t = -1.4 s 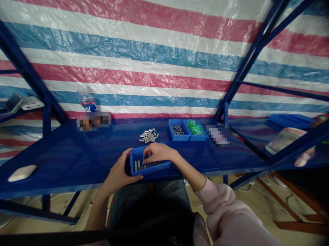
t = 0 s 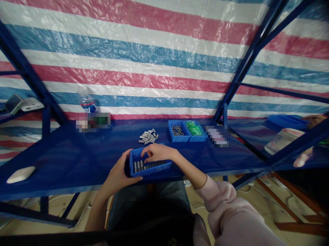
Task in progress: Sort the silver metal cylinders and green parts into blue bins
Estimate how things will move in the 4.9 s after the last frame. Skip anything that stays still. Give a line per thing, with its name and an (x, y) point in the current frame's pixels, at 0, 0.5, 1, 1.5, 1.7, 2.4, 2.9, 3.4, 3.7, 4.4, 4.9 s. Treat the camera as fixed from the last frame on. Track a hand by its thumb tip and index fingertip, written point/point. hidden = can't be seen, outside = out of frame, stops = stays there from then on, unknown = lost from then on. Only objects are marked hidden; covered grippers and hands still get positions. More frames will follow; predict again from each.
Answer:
silver metal cylinder: hidden hidden (157, 137) (156, 140) (156, 135) (148, 151) (147, 161) (145, 163) stops
right hand: (145, 163)/(141, 159) (161, 136)/(157, 135) (157, 142)/(155, 138) (155, 141)/(157, 140) (154, 137)/(156, 138) (148, 157)/(147, 151) (147, 163)/(147, 160) (149, 162)/(144, 161) (149, 161)/(144, 158) (157, 137)/(151, 137) (158, 138)/(154, 132)

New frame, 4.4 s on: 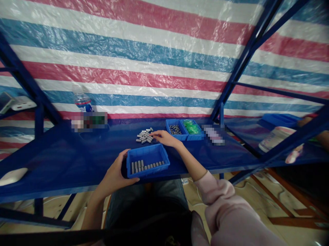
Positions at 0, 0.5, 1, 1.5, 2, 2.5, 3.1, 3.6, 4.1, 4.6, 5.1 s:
silver metal cylinder: hidden hidden (154, 135) (152, 134) (145, 159) (145, 163) stops
right hand: (155, 137)/(149, 136) (156, 138)/(152, 131) (154, 138)/(152, 134) (152, 139)/(152, 134) (146, 164)/(145, 159) (150, 162)/(145, 161) (149, 163)/(146, 163) (145, 161)/(143, 164) (150, 162)/(145, 162) (148, 163)/(145, 165) (155, 129)/(150, 129)

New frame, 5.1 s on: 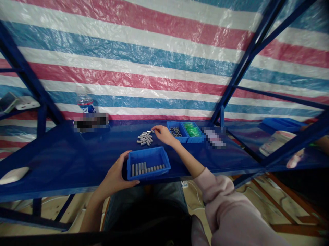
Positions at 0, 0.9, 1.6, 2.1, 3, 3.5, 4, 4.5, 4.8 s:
silver metal cylinder: hidden (154, 139) (152, 135) (148, 160) (147, 164) stops
right hand: (156, 131)/(151, 130) (155, 141)/(154, 140) (150, 138)/(151, 136) (149, 164)/(147, 162) (150, 164)/(148, 164) (152, 145)/(146, 146) (156, 139)/(149, 132) (152, 138)/(152, 136) (152, 137)/(154, 136)

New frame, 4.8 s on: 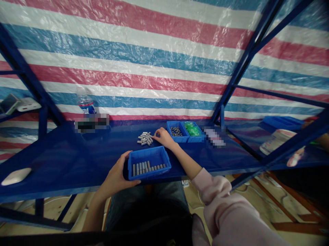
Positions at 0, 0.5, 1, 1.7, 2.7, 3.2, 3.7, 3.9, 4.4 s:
silver metal cylinder: (154, 136) (151, 157) (151, 163) stops
silver metal cylinder: hidden hidden hidden hidden (152, 139) (153, 141) (151, 140) (151, 140) (152, 151)
right hand: (153, 137)/(155, 136) (150, 161)/(152, 158) (153, 164)/(152, 162) (157, 148)/(153, 145) (154, 143)/(149, 139) (153, 144)/(152, 141) (151, 141)/(152, 140) (152, 144)/(151, 140) (152, 157)/(151, 150)

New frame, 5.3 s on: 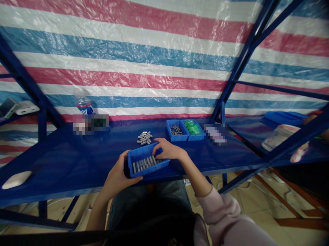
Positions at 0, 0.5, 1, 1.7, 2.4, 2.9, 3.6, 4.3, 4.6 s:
silver metal cylinder: hidden hidden hidden hidden (154, 140) (156, 134) (155, 157) stops
right hand: (157, 159)/(153, 157) (156, 157)/(153, 155) (156, 138)/(149, 136) (152, 134)/(148, 136) (156, 145)/(150, 141) (156, 138)/(153, 133) (158, 159)/(150, 158) (158, 157)/(149, 157) (159, 157)/(149, 156)

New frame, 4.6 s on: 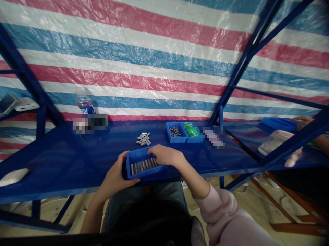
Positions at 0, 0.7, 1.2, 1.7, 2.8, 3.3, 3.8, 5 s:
silver metal cylinder: hidden (148, 135) (157, 137) (156, 137) (155, 152) (156, 159) stops
right hand: (158, 158)/(148, 157) (155, 139)/(145, 135) (159, 138)/(155, 136) (156, 140)/(154, 136) (160, 154)/(152, 153) (157, 155)/(153, 156) (158, 157)/(153, 157) (152, 144)/(148, 138)

